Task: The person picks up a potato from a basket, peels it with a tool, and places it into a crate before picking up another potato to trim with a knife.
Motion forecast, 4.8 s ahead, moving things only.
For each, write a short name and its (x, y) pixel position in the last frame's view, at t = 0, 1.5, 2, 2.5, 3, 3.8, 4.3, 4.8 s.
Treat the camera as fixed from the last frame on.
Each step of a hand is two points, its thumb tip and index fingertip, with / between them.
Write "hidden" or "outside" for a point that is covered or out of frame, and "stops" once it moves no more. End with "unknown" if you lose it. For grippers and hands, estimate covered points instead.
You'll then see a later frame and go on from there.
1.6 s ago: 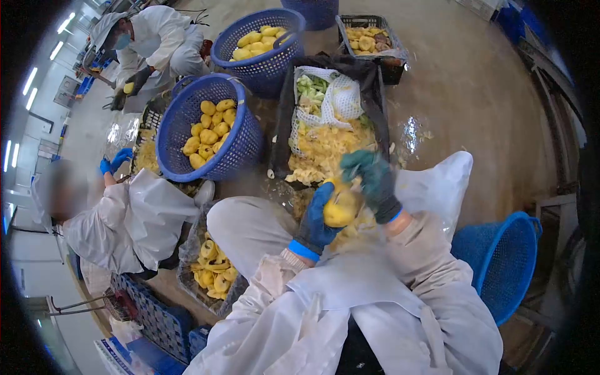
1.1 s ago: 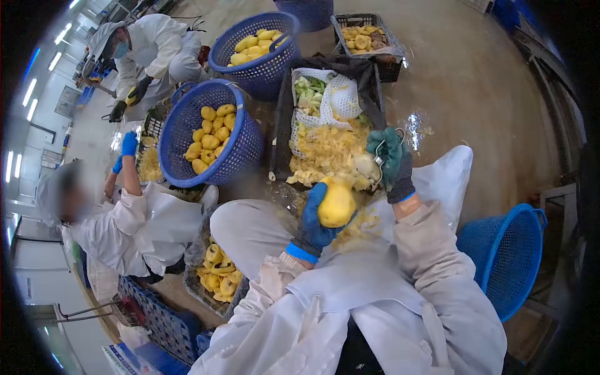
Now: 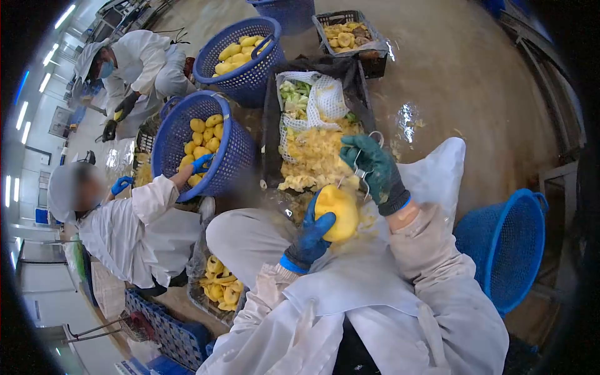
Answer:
large yellow potato: (337, 213) (342, 224) (340, 214) stops
metal Y-shaped peeler: (360, 172) (356, 189) (368, 177) (344, 190) (346, 189) (343, 192) (358, 179) (354, 183)
left hand: (330, 215)/(334, 191) (339, 231)/(340, 201) (333, 224)/(337, 196) (311, 212)/(334, 202) (319, 212)/(332, 195) (307, 205)/(334, 196) (331, 219)/(333, 195) (342, 230)/(328, 195)
right hand: (363, 141)/(347, 141) (359, 160)/(353, 158) (376, 154)/(364, 156) (349, 172)/(344, 165) (364, 148)/(355, 153) (368, 151)/(360, 155) (351, 155)/(344, 152) (350, 162)/(344, 155)

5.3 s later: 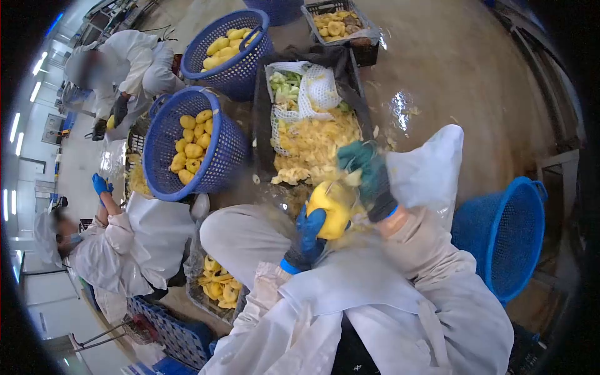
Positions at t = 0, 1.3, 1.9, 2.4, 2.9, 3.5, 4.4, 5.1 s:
large yellow potato: (330, 210) (333, 217) (323, 212) (329, 213) (328, 209) (317, 203) (310, 194) (323, 208)
metal Y-shaped peeler: (352, 176) (347, 189) (351, 174) (342, 181) (336, 188) (345, 170) (343, 167) (353, 152)
left hand: (322, 216)/(333, 197) (306, 201)/(338, 194) (300, 202)/(326, 195) (306, 199)/(333, 192) (304, 194)/(331, 188) (291, 191)/(314, 182) (285, 190)/(301, 178) (297, 200)/(326, 185)
right hand: (359, 149)/(352, 145) (345, 168)/(336, 161) (347, 149)/(339, 152) (343, 152)/(333, 156) (339, 163)/(336, 152) (352, 145)/(340, 147) (359, 138)/(347, 141) (356, 121)/(346, 119)

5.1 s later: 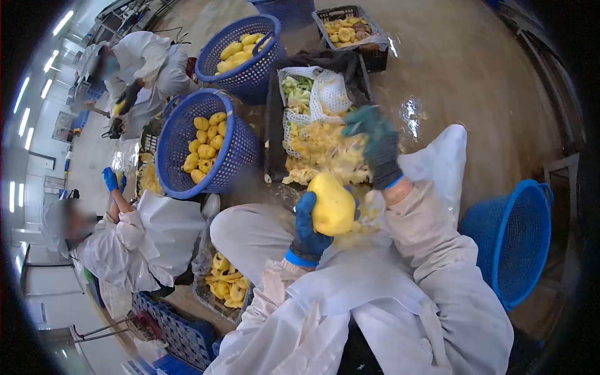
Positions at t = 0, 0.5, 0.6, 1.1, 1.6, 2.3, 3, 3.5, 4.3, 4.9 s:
large yellow potato: (332, 204) (337, 191) (343, 203) (351, 219) (342, 209) (334, 201) (333, 199) (334, 200) (343, 210) (342, 210)
metal Y-shaped peeler: (361, 150) (372, 170) (368, 172) (358, 193) (366, 159) (370, 168) (373, 165) (374, 159) (365, 168) (370, 168)
left hand: (306, 195)/(335, 182) (327, 200)/(315, 175) (328, 202)/(332, 181) (346, 224)/(348, 190) (350, 225)/(327, 183) (312, 197)/(335, 186) (338, 196)/(339, 180) (316, 201)/(345, 181) (326, 201)/(342, 184) (331, 204)/(337, 182)
right hand: (364, 120)/(354, 119) (380, 143)/(366, 148) (377, 142)/(365, 147) (355, 158)/(349, 161) (365, 143)/(357, 142) (382, 144)/(370, 150) (385, 140)/(371, 143) (385, 138)/(370, 134) (378, 136)/(366, 133) (382, 134)/(369, 138)

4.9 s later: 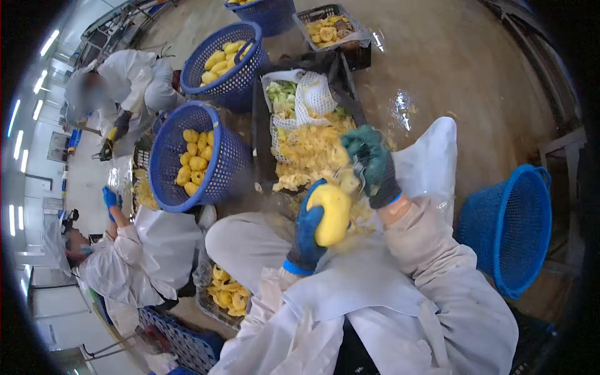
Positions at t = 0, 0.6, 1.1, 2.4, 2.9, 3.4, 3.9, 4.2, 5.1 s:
large yellow potato: (330, 214) (328, 211) (329, 209) (323, 199) (326, 207) (327, 206) (328, 207) (331, 208) (318, 202)
metal Y-shaped peeler: (355, 169) (341, 178) (338, 190) (337, 191) (358, 165) (358, 157) (363, 164) (346, 182) (345, 171)
left hand: (317, 209)/(323, 186) (311, 209)/(320, 186) (307, 203)/(326, 193) (294, 193)/(322, 182) (302, 202)/(325, 189) (305, 198)/(324, 185) (301, 198)/(329, 187) (306, 197)/(332, 189) (330, 210)/(311, 190)
right hand: (366, 134)/(352, 139) (354, 140)/(346, 142) (341, 156)/(330, 162) (333, 171)/(326, 168) (358, 147)/(350, 144) (368, 130)/(352, 135) (370, 132)/(355, 138) (353, 153)/(339, 154) (363, 133)/(350, 137)

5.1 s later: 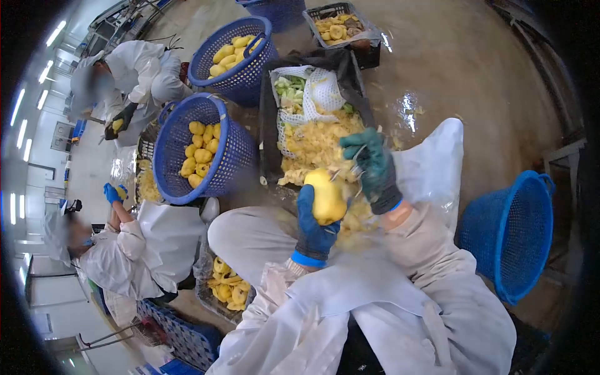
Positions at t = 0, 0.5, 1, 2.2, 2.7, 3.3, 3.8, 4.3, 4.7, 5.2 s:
large yellow potato: (325, 197) (334, 200) (330, 197) (331, 201) (329, 198) (321, 169) (320, 167) (314, 167) (312, 167) (318, 175)
metal Y-shaped peeler: (353, 167) (360, 162) (364, 165) (366, 158) (373, 150) (344, 156) (351, 148) (379, 139) stops
left hand: (336, 205)/(319, 185) (313, 191)/(331, 180) (311, 191)/(327, 181) (306, 188)/(336, 181) (305, 186)/(330, 177) (297, 159)/(313, 151) (293, 158)/(307, 149) (286, 161)/(309, 148) (284, 166)/(311, 150) (290, 170)/(318, 154)
right hand: (373, 130)/(360, 133) (373, 130)/(360, 134) (368, 142)/(357, 146) (378, 136)/(359, 141) (384, 123)/(371, 126) (361, 131)/(348, 133) (383, 117)/(367, 118) (399, 104)/(379, 104) (389, 116)/(372, 108) (391, 108)/(377, 106)

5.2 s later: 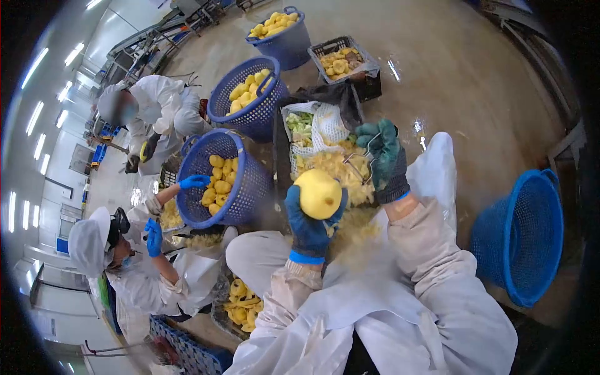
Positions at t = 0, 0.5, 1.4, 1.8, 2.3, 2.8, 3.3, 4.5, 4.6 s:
large yellow potato: (318, 193) (318, 192) (316, 193) (319, 191) (319, 195) (323, 194) (318, 197) (319, 213) (323, 219)
metal Y-shaped peeler: (366, 157) (347, 161) (364, 158) (341, 171) (363, 158) (340, 172) (361, 157) (353, 166) (331, 189)
left hand: (293, 188)/(317, 176) (301, 193)/(303, 175) (293, 191)/(310, 177) (291, 191)/(309, 177) (293, 194)/(310, 179) (295, 195)/(315, 181) (292, 201)/(310, 184) (295, 211)/(314, 196) (296, 213)/(315, 199)
right hand: (374, 130)/(363, 131) (366, 131)/(354, 134) (375, 134)/(362, 132) (353, 145)/(347, 139) (377, 126)/(369, 122) (359, 135)/(346, 138) (379, 124)/(361, 129) (361, 136)/(349, 140) (341, 151)/(330, 155)

